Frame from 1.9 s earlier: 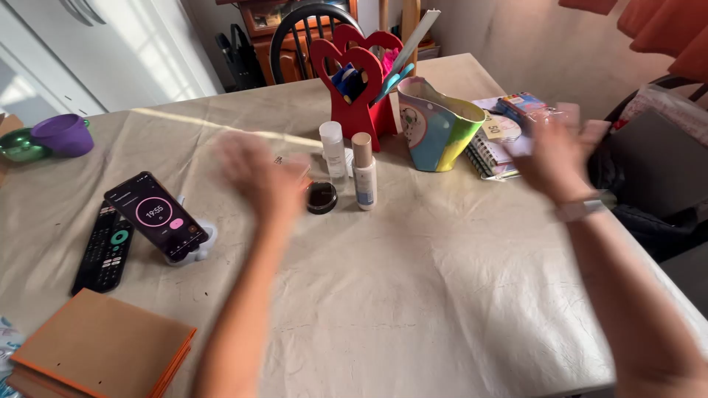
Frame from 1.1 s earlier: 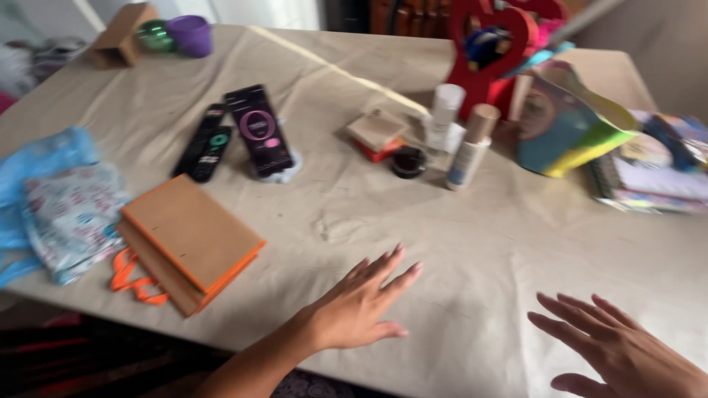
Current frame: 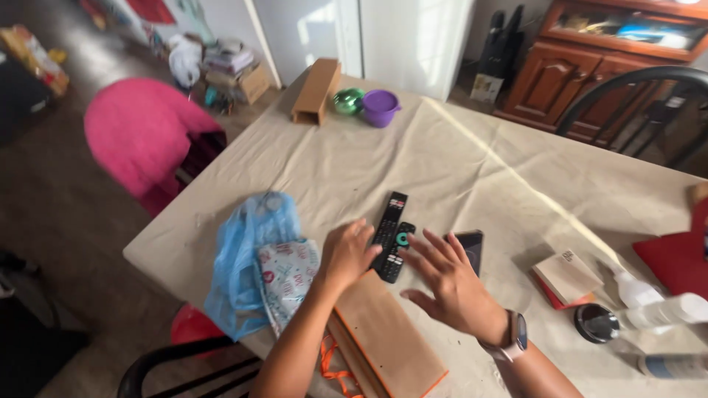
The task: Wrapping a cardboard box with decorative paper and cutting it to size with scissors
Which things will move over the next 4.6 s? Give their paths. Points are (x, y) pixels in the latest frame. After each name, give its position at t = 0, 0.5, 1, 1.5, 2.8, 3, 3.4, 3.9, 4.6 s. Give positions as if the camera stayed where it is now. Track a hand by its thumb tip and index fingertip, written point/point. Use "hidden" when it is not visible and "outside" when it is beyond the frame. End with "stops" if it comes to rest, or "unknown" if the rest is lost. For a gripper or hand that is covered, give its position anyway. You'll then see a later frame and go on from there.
long brown cardboard box: (316, 91) (316, 91) (317, 87) (290, 113) outside outside (604, 381) (585, 338) (585, 338)
left hand: (379, 246)/(371, 228) (343, 145)/(329, 137) (316, 101)/(320, 104) (286, 151)/(282, 146) outside outside outside outside outside
right hand: (402, 293)/(400, 252) (374, 210)/(367, 174) (389, 216)/(387, 182) (381, 206)/(384, 174) outside outside outside outside outside

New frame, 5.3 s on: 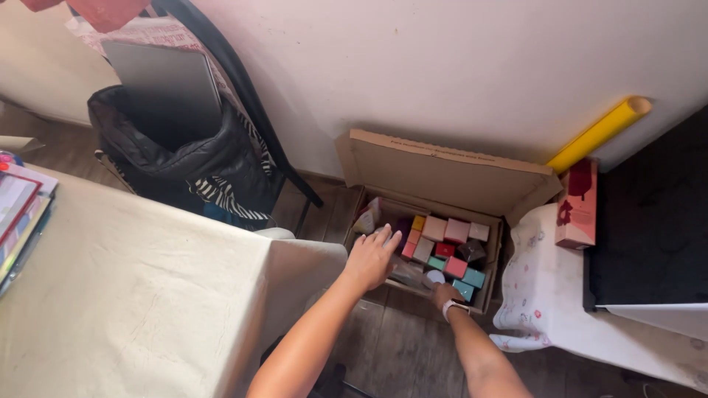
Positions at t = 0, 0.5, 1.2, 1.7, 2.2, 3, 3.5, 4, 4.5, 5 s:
clear plastic bag of wrapping supplies: (409, 274) (411, 261) (421, 182) outside (118, 288) (3, 365) outside outside outside outside
left hand: (394, 268)/(399, 233) (399, 270)/(398, 219) (380, 215)/(365, 188) outside (80, 335)/(82, 331) outside/(38, 390) outside outside outside outside
right hand: (425, 297)/(431, 288) (418, 251)/(413, 247) (457, 286)/(521, 215) (142, 294)/(202, 260) (157, 221)/(123, 209) outside outside (111, 313)/(100, 284) (91, 312)/(97, 284) (49, 296)/(45, 289)

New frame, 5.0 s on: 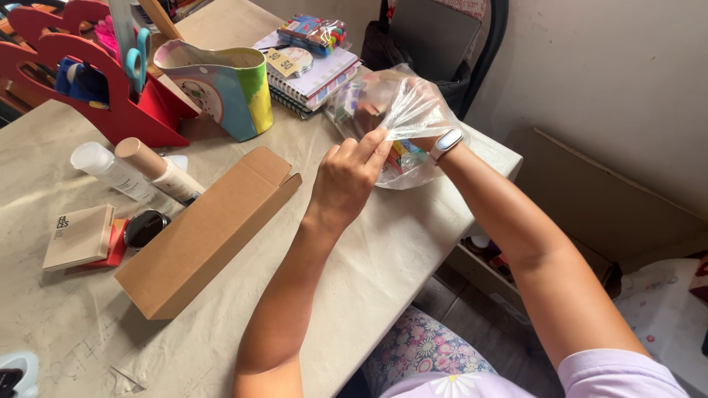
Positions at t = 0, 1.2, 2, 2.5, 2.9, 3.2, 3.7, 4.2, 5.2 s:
clear plastic bag of wrapping supplies: (396, 124) (397, 124) (397, 124) (404, 153) (272, 258) stops
beige wrapping paper with red and teal shapes: hidden hidden hidden hidden hidden hidden (219, 194) (300, 132) (237, 241)
folded pale orange dotted paper: hidden (424, 144) (461, 81) (448, 95) (434, 91) (315, 125) (118, 171) (126, 225) (129, 205)
left hand: (373, 149)/(388, 136) (380, 169)/(402, 140) (413, 247)/(431, 219) (423, 217)/(417, 185) (389, 166)/(382, 140) (305, 181)/(289, 155) (177, 220)/(174, 218) (129, 225)/(136, 223) (142, 224)/(153, 223)
right hand: (395, 126)/(395, 120) (462, 137)/(452, 133) (498, 87)/(494, 88) (483, 99)/(485, 102) (471, 88)/(472, 90) (375, 113)/(375, 112) (229, 262)/(222, 196) (312, 145)/(314, 132) (270, 207)/(268, 174)

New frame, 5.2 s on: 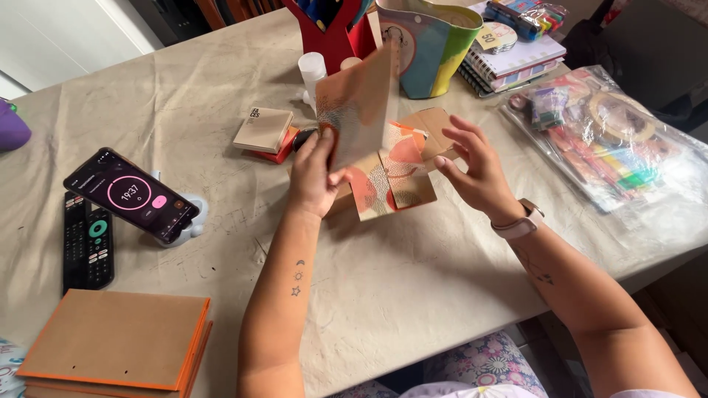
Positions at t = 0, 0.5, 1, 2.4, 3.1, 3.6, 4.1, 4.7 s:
beige wrapping paper with red and teal shapes: (389, 179) (394, 178) (381, 144) (310, 109) (306, 101) (323, 131) (342, 153) (350, 174)
folded pale orange dotted paper: (356, 105) (547, 68) (545, 72) (509, 94) (594, 105) (610, 103) stops
folded orange paper with dark zigzag: (407, 133) (407, 133) (407, 133) (407, 133) (407, 133) (407, 133) (466, 100) (558, 91)
left hand: (330, 131)/(336, 134) (389, 176)/(384, 149) (358, 160)/(362, 163) (289, 124)/(294, 107) (286, 122)/(297, 108) (318, 144)/(335, 117) (330, 176)/(349, 167) (341, 199)/(342, 153)
right hand: (433, 161)/(443, 130) (590, 106)/(586, 104) (576, 89)/(583, 94) (544, 98)/(547, 91) (601, 122)/(609, 122) (422, 195)/(399, 161) (491, 103)/(486, 113) (554, 125)/(542, 126)

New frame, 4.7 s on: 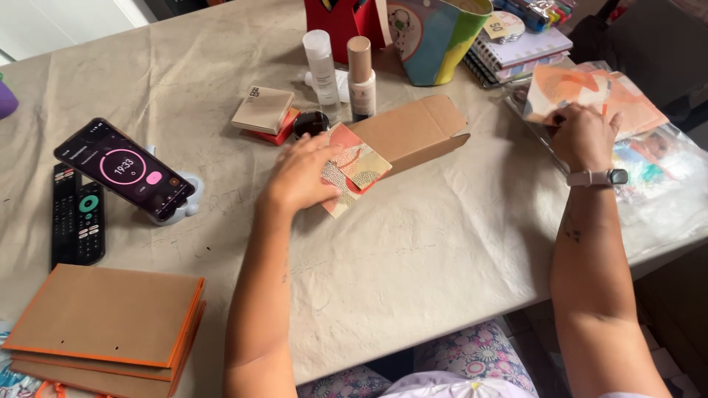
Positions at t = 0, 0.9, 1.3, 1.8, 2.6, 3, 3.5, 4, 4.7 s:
beige wrapping paper with red and teal shapes: (348, 168) (357, 138) (351, 145) (386, 128) (389, 102) (398, 93) (370, 149) (356, 125) (372, 150)
folded orange paper with dark zigzag: (568, 93) (589, 100) stops
left hand: (339, 194)/(342, 146) (319, 124)/(309, 137) (299, 107)/(306, 131) (326, 122)/(321, 111) (302, 108)/(333, 97) (338, 126)/(341, 131) (376, 158)/(360, 151) (301, 109)/(297, 125) (328, 135)/(326, 146)
right hand: (559, 127)/(547, 127) (410, 108)/(427, 52) (384, 134)/(381, 101) (434, 89)/(412, 71) (430, 96)/(425, 85) (436, 69)/(435, 77) (398, 157)/(395, 94) (415, 170)/(430, 172) (372, 232)/(366, 110)

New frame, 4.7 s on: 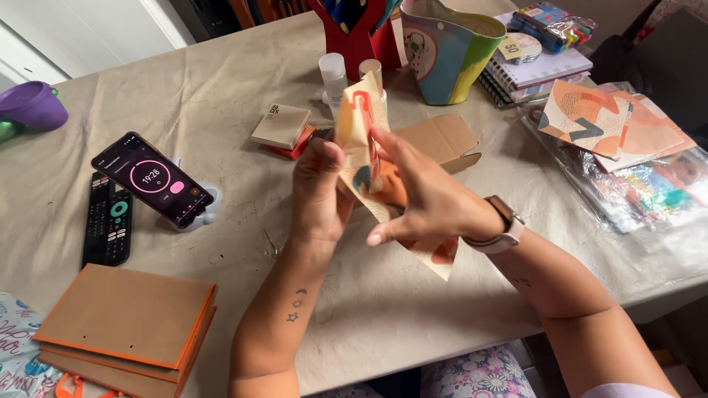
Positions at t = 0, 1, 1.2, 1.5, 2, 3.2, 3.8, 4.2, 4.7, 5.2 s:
beige wrapping paper with red and teal shapes: (376, 166) (389, 161) (391, 152) (397, 143) (409, 189) (389, 114) (369, 121) (348, 114) (383, 142) (411, 202)
left hand: (334, 151)/(334, 162) (311, 183)/(290, 157) (289, 153)/(285, 159) (297, 162)/(291, 163) (347, 159)/(353, 124) (342, 140)/(322, 106) (323, 136)/(329, 150) (357, 152)/(337, 110) (275, 141)/(249, 110) (345, 170)/(318, 147)
right hand: (374, 246)/(372, 129) (500, 89)/(495, 93) (506, 83)/(505, 92) (520, 88)/(516, 99) (397, 169)/(378, 155) (424, 1)/(398, 24) (418, 28)/(457, 5) (355, 121)/(363, 115) (481, 38)/(484, 52) (469, 110)/(467, 107)

